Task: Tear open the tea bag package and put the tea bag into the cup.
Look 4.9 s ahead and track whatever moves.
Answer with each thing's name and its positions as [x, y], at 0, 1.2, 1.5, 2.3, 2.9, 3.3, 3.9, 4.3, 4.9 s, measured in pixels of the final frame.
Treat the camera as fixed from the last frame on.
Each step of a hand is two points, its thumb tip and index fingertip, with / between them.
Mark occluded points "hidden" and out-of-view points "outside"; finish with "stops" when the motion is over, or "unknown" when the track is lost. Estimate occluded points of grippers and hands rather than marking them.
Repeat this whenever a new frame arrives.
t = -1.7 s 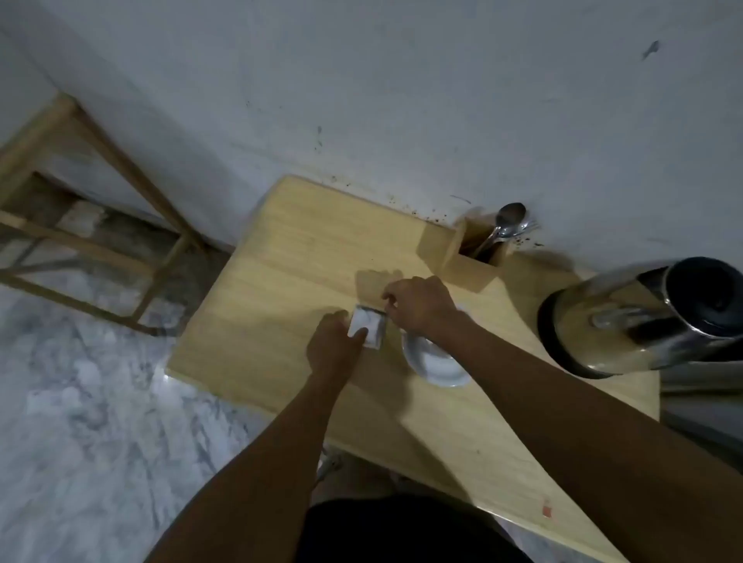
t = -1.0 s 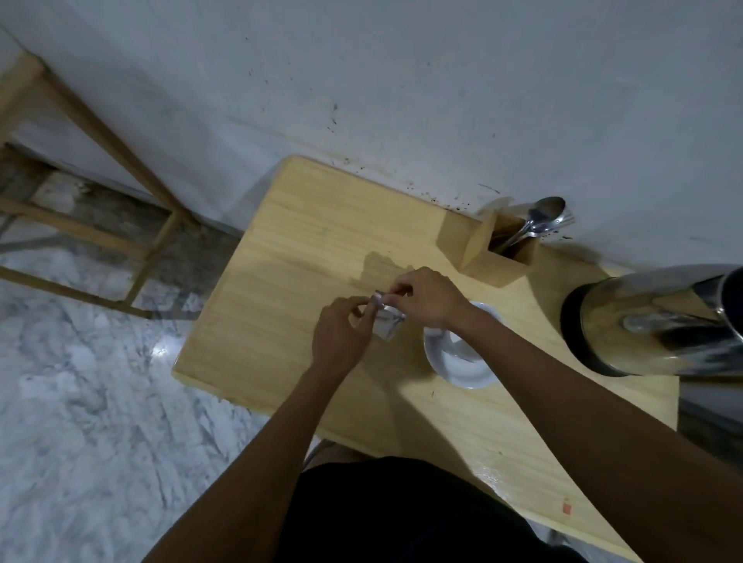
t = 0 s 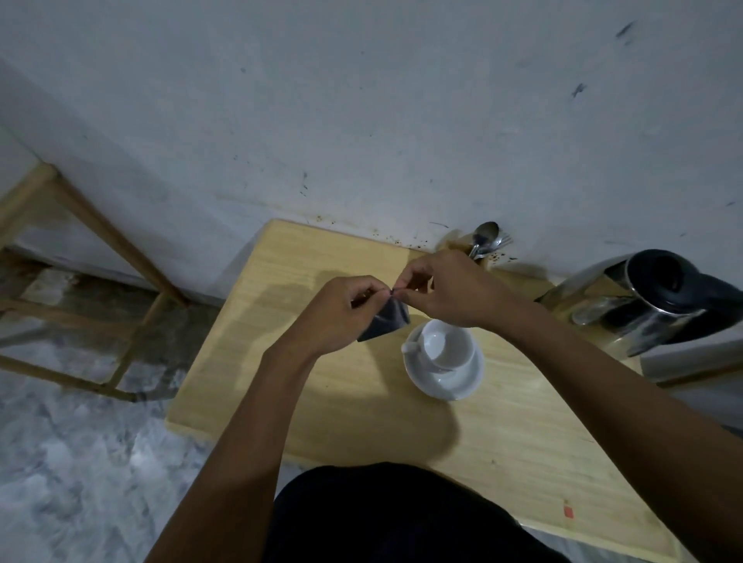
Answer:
small silver foil tea packet: [385, 319] [382, 322] [383, 320] [387, 319] [381, 306] [374, 295] [352, 313] [338, 336] [384, 328]
thin strip of silver foil: hidden hidden hidden hidden hidden [385, 276] [404, 335] [378, 341] [378, 339]
left hand: [385, 291]/[394, 303] [384, 283]/[394, 303] [383, 279]/[395, 303] [378, 277]/[393, 296] [376, 272]/[393, 282] [365, 268]/[385, 275] [343, 298]/[353, 299] [329, 318]/[340, 320] [376, 312]/[383, 312]
right hand: [393, 294]/[394, 296] [393, 288]/[399, 293] [399, 286]/[401, 290] [393, 285]/[391, 289] [390, 269]/[390, 273] [402, 268]/[403, 270] [414, 316]/[415, 308] [382, 317]/[376, 323] [397, 341]/[394, 337]

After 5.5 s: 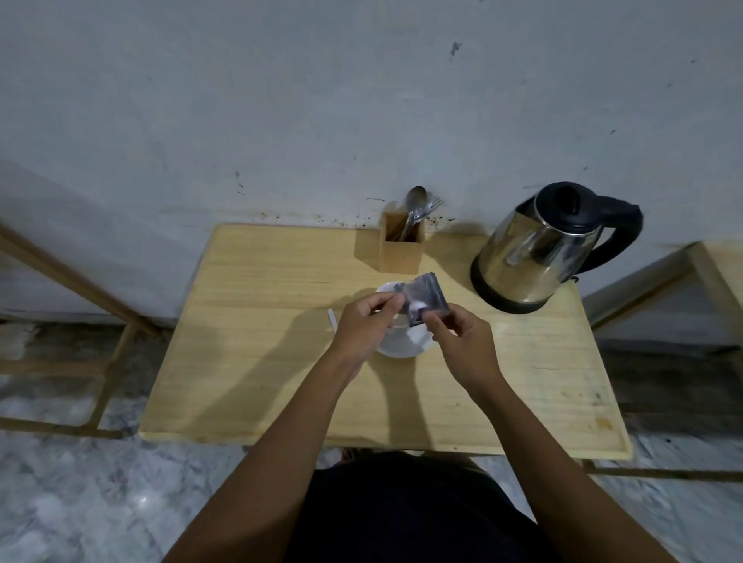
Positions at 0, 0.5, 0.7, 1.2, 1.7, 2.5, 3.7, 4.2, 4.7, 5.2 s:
small silver foil tea packet: [423, 298] [418, 303] [414, 299] [412, 297] [409, 296] [403, 291] [399, 291] [403, 281] [356, 286] [336, 317]
left hand: [402, 295]/[409, 302] [368, 317]/[369, 310] [365, 318]/[372, 311] [366, 316]/[372, 310] [367, 317]/[371, 308] [385, 289]/[389, 291] [388, 288]/[391, 289] [378, 274]/[381, 275] [342, 285]/[346, 298] [321, 319]/[313, 324]
right hand: [426, 316]/[420, 315] [428, 316]/[437, 301] [427, 308]/[432, 300] [424, 298]/[425, 284] [414, 287]/[411, 275] [417, 281]/[415, 279] [416, 285]/[413, 288] [420, 281]/[417, 281] [380, 307]/[387, 289] [384, 322]/[401, 282]

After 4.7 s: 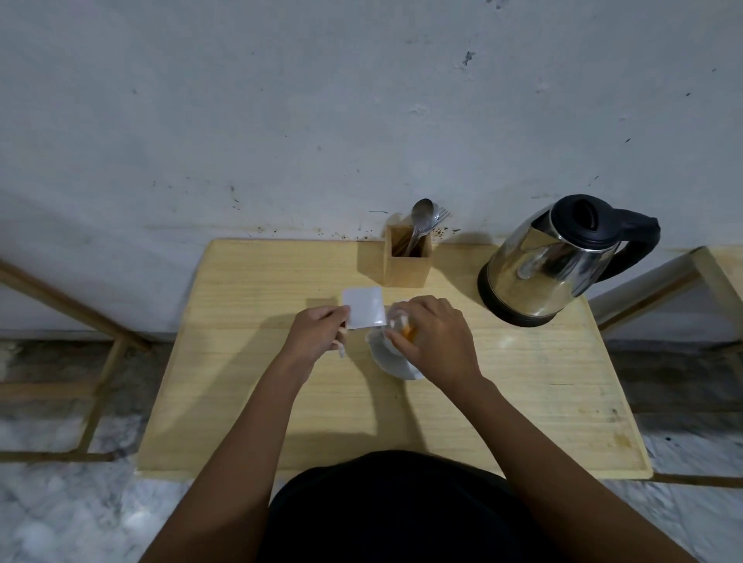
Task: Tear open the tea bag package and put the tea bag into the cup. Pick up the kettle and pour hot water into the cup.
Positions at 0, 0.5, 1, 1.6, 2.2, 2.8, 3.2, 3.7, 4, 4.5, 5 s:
small silver foil tea packet: [363, 308] [340, 336] [342, 336] [335, 334] stops
steel electric kettle with black lid and handle: [554, 259] [554, 259] [554, 259] [554, 259] [557, 261] [552, 260] [560, 261] [554, 272] [545, 288] [533, 317] [528, 320]
left hand: [349, 307]/[354, 321] [325, 340]/[317, 345] [343, 350]/[345, 347] [380, 323]/[379, 322] [380, 324]/[377, 323] [385, 327]/[384, 326] [388, 325]/[389, 327] [384, 328]/[385, 330] [388, 329]/[389, 332] [388, 329]/[392, 335] [384, 333]/[395, 332]
right hand: [390, 330]/[396, 310] [394, 344]/[409, 300] [392, 345]/[411, 303] [548, 280]/[553, 266] [606, 206]/[606, 217] [613, 206]/[622, 244] [611, 214]/[654, 240] [581, 211]/[640, 229] [548, 230]/[626, 226] [503, 273]/[543, 256] [483, 281]/[522, 258]

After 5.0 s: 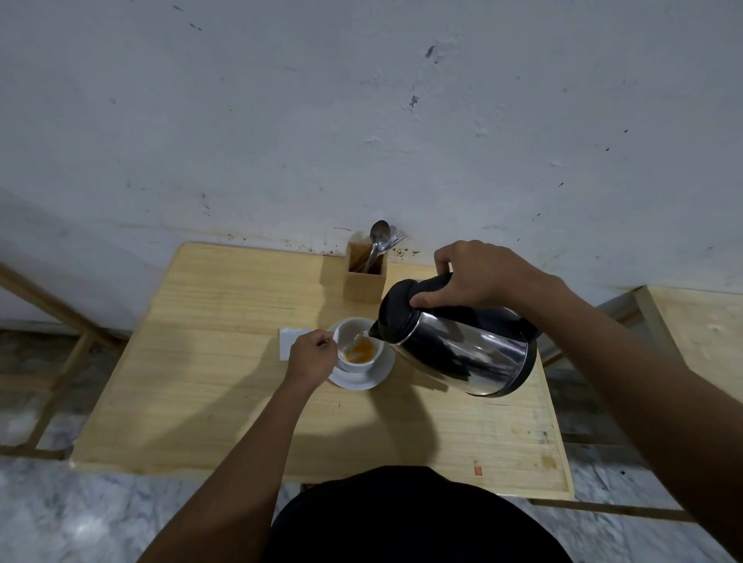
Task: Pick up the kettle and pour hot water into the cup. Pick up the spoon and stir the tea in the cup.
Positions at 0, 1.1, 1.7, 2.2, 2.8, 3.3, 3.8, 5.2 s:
steel electric kettle with black lid and handle: [456, 338] [472, 323] [477, 320] [479, 322] [468, 314] [484, 288] [479, 284] [497, 283]
right hand: [411, 298]/[449, 280] [418, 287]/[457, 263] [424, 285]/[462, 262] [430, 282]/[469, 262] [466, 271]/[497, 266] [534, 253]/[551, 263] [538, 242]/[554, 255] [438, 250]/[435, 246]

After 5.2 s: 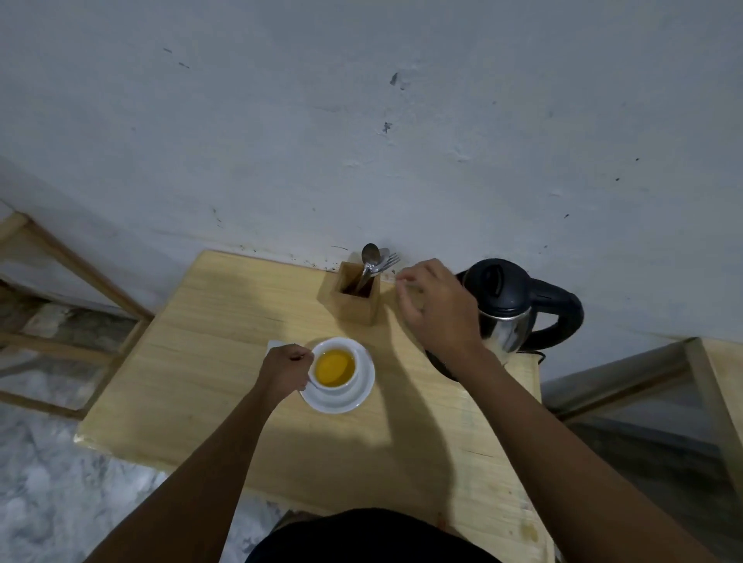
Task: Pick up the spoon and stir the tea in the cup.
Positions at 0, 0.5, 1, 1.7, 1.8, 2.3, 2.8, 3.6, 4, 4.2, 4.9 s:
metal spoon: [366, 270] [365, 270] [351, 257] [364, 367] [368, 369] [367, 368] [373, 379] [344, 380] [335, 353] [340, 360] [339, 363]
right hand: [400, 281]/[400, 276] [374, 260]/[380, 254] [373, 240]/[375, 239] [356, 352]/[350, 347] [364, 356]/[360, 349] [366, 367]/[355, 361] [376, 387]/[370, 390] [349, 373]/[353, 377] [354, 340]/[358, 350] [354, 344]/[361, 344] [347, 350]/[356, 347]

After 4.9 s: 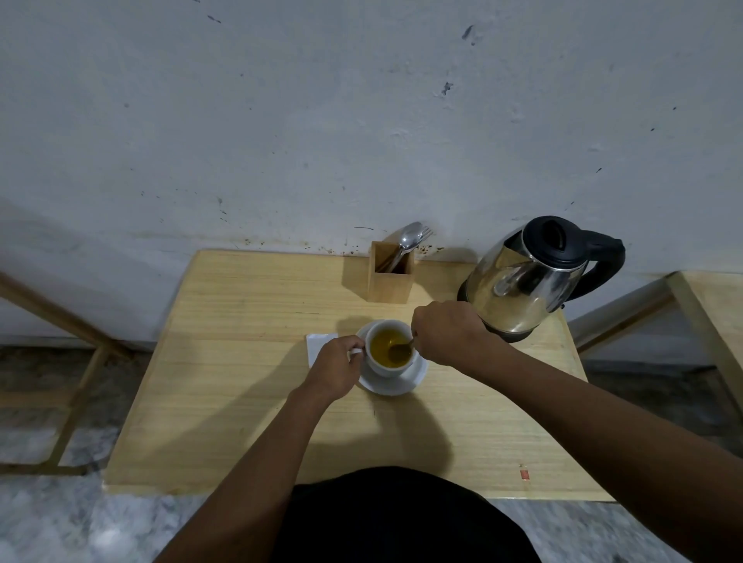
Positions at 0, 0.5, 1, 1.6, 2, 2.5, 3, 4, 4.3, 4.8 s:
metal spoon: [411, 341] [409, 336] [404, 328] [413, 346] [432, 353] [430, 360] [431, 361] [456, 362] [465, 372] [448, 365]
right hand: [418, 326]/[424, 323] [417, 321]/[422, 317] [416, 318]/[418, 321] [423, 341]/[422, 348] [450, 368]/[443, 355] [447, 379]/[442, 365] [446, 381]/[439, 368] [473, 378]/[459, 376] [473, 383]/[466, 384] [456, 378]/[451, 384]

